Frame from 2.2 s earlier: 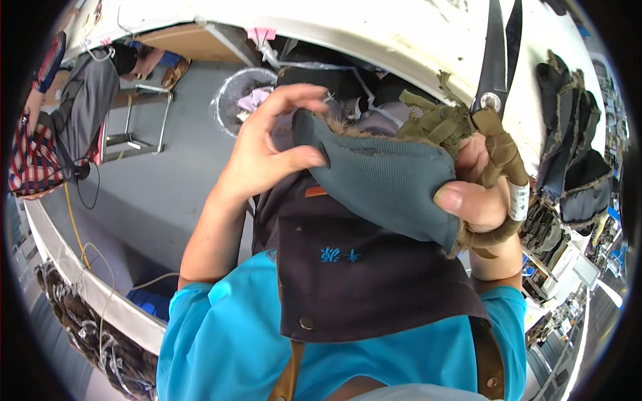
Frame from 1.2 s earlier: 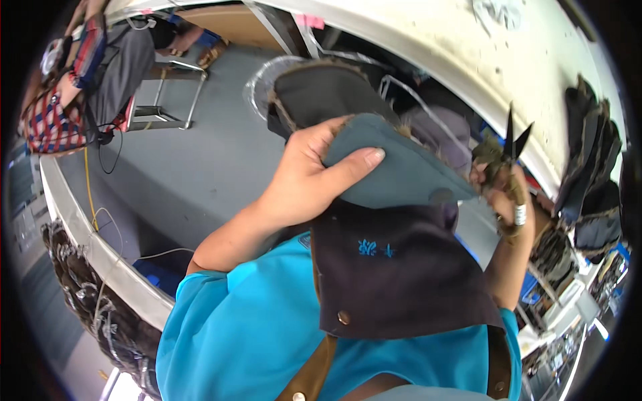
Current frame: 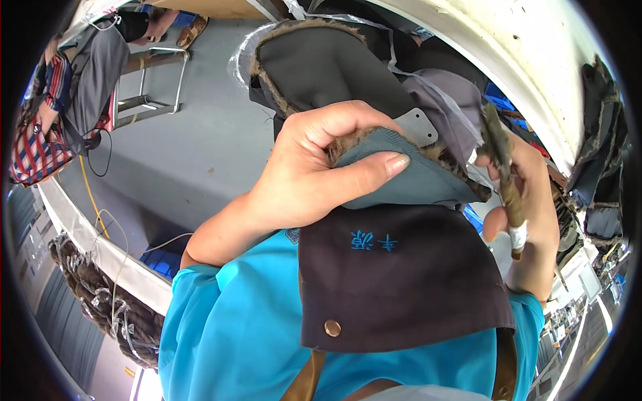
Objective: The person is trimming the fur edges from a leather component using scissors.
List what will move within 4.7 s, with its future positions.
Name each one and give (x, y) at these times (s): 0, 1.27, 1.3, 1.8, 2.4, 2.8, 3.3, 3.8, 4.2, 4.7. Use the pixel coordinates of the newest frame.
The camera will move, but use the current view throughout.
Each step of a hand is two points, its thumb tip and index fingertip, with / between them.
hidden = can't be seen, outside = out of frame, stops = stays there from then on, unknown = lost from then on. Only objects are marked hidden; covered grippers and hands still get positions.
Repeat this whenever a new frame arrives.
scissors with cloth-wrapped handles: (502, 165) (469, 187) (470, 187) (470, 185) (465, 187) (465, 190) (468, 184) (472, 184) (463, 160) (463, 161)
fur-lined blue and black mitten: (376, 138) (375, 151) (376, 151) (376, 151) (377, 162) (374, 164) (387, 153) (399, 129) (397, 101) (391, 101)
left hand: (392, 165)/(403, 143) (399, 178)/(404, 154) (400, 178)/(406, 154) (396, 184)/(403, 154) (399, 186)/(411, 167) (397, 194)/(402, 169) (389, 192)/(379, 143) (438, 159)/(433, 111) (424, 120)/(427, 92) (424, 123)/(423, 98)
right hand: (476, 230)/(485, 141) (463, 203)/(479, 185) (464, 203)/(479, 185) (462, 205)/(479, 181) (467, 206)/(467, 165) (467, 207)/(471, 180) (449, 213)/(469, 190) (430, 229)/(452, 184) (419, 227)/(453, 161) (428, 199)/(452, 161)

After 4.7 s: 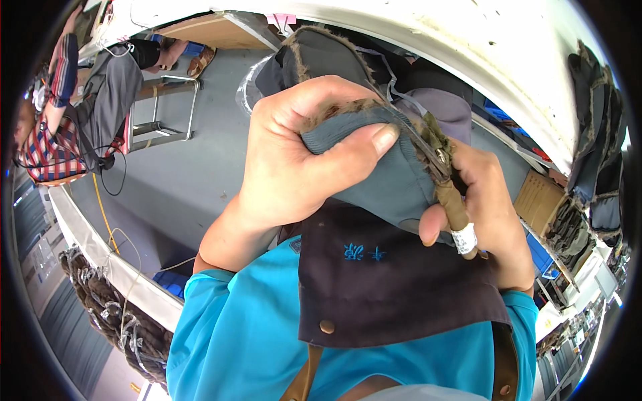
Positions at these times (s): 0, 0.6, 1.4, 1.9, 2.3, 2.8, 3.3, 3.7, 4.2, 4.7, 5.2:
scissors with cloth-wrapped handles: (442, 168) (446, 167) (448, 166) (449, 173) (455, 176) (453, 176) (441, 175) (442, 179) (443, 180) (434, 177) (428, 177)
fur-lined blue and black mitten: (356, 120) (353, 120) (361, 187) (359, 195) (355, 201) (354, 203) (353, 210) (352, 211) (352, 213) (353, 218) (351, 220)
left hand: (386, 135)/(384, 114) (378, 146)/(378, 118) (377, 156)/(380, 129) (374, 163)/(375, 145) (368, 172)/(366, 152) (368, 184)/(365, 160) (368, 190)/(363, 169) (370, 191)/(360, 172) (373, 192)/(354, 178) (374, 197)/(365, 182) (373, 197)/(357, 185)
right hand: (412, 207)/(433, 170) (423, 206)/(444, 174) (426, 196)/(433, 153) (430, 205)/(447, 177) (448, 193)/(456, 179) (447, 197)/(456, 179) (446, 198)/(461, 182) (443, 203)/(462, 189) (445, 204)/(463, 190) (440, 216)/(438, 167) (437, 195)/(456, 181)

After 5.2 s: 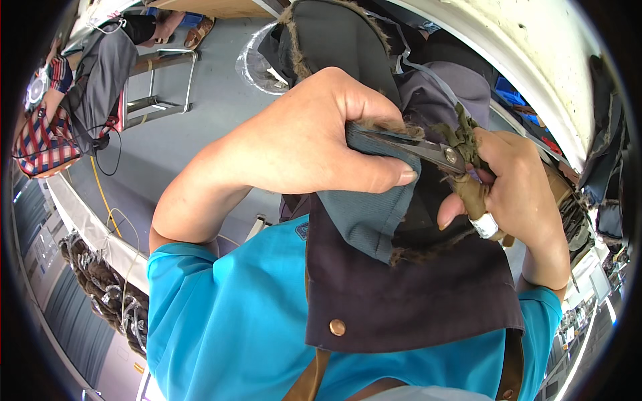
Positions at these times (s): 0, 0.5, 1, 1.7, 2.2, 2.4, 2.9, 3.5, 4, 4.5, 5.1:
scissors with cloth-wrapped handles: (453, 158) (488, 139) (497, 160) (484, 153) (483, 158) (485, 158) (478, 154) (473, 149) (474, 147) (516, 129) (511, 122)
fur-lined blue and black mitten: (371, 204) (379, 179) (409, 173) (397, 191) (391, 191) (390, 192) (394, 196) (389, 194) (393, 195) (397, 179) (411, 137)
left hand: (398, 178)/(380, 163) (397, 153)/(389, 137) (422, 148)/(425, 116) (415, 168)/(406, 140) (414, 166)/(404, 144) (413, 168)/(403, 144) (409, 169)/(410, 150) (403, 170)/(397, 147) (410, 171)/(403, 143) (414, 149)/(412, 126) (409, 82)/(423, 83)
right hand: (462, 178)/(483, 166) (461, 176)/(481, 158) (468, 204)/(487, 168) (489, 181)/(503, 156) (488, 183)/(498, 161) (491, 183)/(501, 160) (472, 197)/(489, 141) (479, 177)/(499, 156) (481, 174)/(497, 152) (487, 184)/(496, 147) (456, 206)/(461, 155)

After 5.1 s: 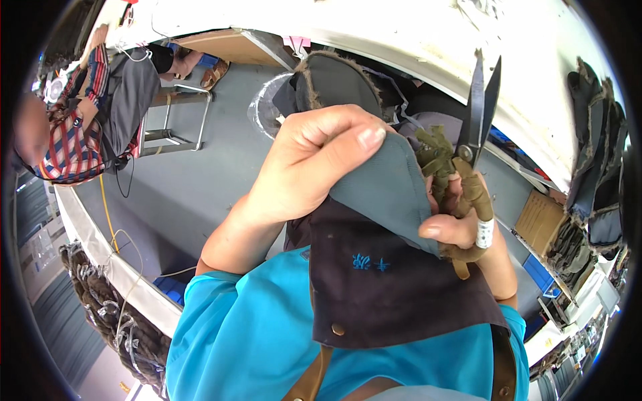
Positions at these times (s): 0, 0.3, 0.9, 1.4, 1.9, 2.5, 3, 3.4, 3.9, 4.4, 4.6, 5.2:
scissors with cloth-wrapped handles: (465, 160) (466, 163) (444, 200) (444, 196) (445, 203) (471, 204) (471, 207) (469, 210) (468, 210) (513, 163) (566, 122) (558, 114)
fur-lined blue and black mitten: (383, 180) (393, 190) (401, 194) (393, 203) (388, 201) (382, 219) (379, 217) (380, 218) (383, 218) (396, 206) (405, 187) (446, 9)
left hand: (378, 142)/(391, 141) (381, 167)/(392, 142) (378, 181)/(383, 157) (377, 195)/(369, 167) (378, 196)/(375, 173) (379, 214)/(382, 195) (381, 213)/(379, 196) (380, 212)/(381, 195) (379, 212)/(376, 194) (384, 196)/(389, 166) (396, 181)/(399, 141) outside
right hand: (421, 230)/(429, 192) (412, 219)/(424, 197) (425, 253)/(445, 207) (443, 217)/(447, 192) (436, 225)/(444, 200) (469, 231)/(485, 204) (470, 229)/(498, 203) (470, 231)/(492, 208) (471, 232)/(490, 212) (496, 218)/(485, 183) (585, 138)/(544, 131) (564, 99)/(553, 104)

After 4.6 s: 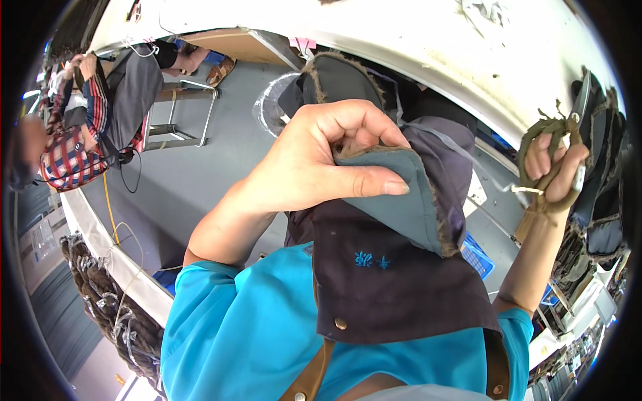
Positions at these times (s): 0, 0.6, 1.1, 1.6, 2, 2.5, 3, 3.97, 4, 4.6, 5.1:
scissors with cloth-wrapped handles: (567, 135) (560, 124) (564, 128) (562, 123) (599, 223) (605, 258) (605, 242) (505, 158) (502, 157) (488, 168) (484, 172)
fur-lined blue and black mitten: (396, 203) (428, 49) outside outside hidden hidden hidden hidden hidden hidden hidden
fur-lined blue and black mitten: hidden (618, 232) (618, 232) (618, 232) (618, 232) (604, 223) (604, 212) (552, 73) (549, 75) (537, 73) (539, 79)
left hand: (392, 190)/(397, 151) outside outside outside outside unknown
right hand: (585, 152)/(544, 143) (567, 110)/(555, 114) (563, 110)/(553, 117) (552, 111)/(544, 112) (600, 203)/(598, 205) (609, 248)/(604, 251) (606, 233)/(608, 238) (506, 167)/(525, 158) (505, 168)/(524, 160) (493, 180)/(510, 167) (489, 187)/(505, 171)

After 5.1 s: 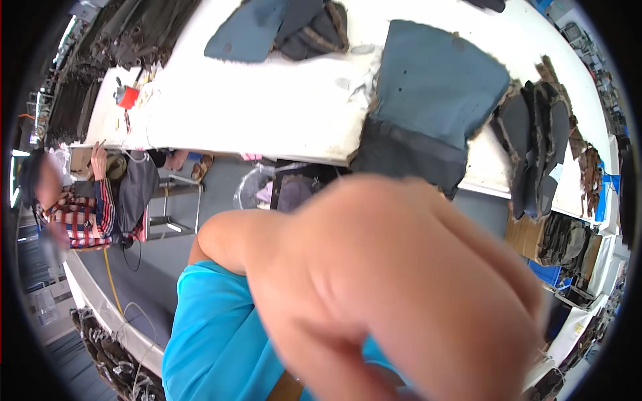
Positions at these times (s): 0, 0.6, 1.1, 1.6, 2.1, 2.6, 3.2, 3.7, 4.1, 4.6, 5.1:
scissors with cloth-wrapped handles: (401, 215) (402, 219) (462, 167) (310, 186) (318, 150) (314, 181) (372, 247) (354, 247) (314, 233) (362, 259) (358, 268)
fur-lined blue and black mitten: (426, 118) (421, 127) (336, 234) (270, 231) (276, 203) (262, 223) (313, 280) (303, 293) (296, 289) (280, 278) (277, 282)
left hand: (429, 325)/(447, 311) (481, 90)/(462, 57) (336, 226)/(340, 201) (253, 225)/(260, 210) (284, 196)/(287, 189) (253, 202)/(246, 193) (297, 274)/(301, 251) (312, 284)/(312, 274) (305, 277)/(310, 272) (292, 271)/(291, 261) (291, 275)/(288, 264)
right hand: (409, 225)/(413, 209) (411, 229)/(413, 215) (431, 180)/(442, 153) (301, 203)/(300, 178) (311, 187)/(317, 160) (307, 209)/(306, 197) (363, 272)/(365, 263) (345, 280)/(345, 261) (310, 274)/(309, 253) (364, 296)/(357, 249) (362, 295)/(356, 263)

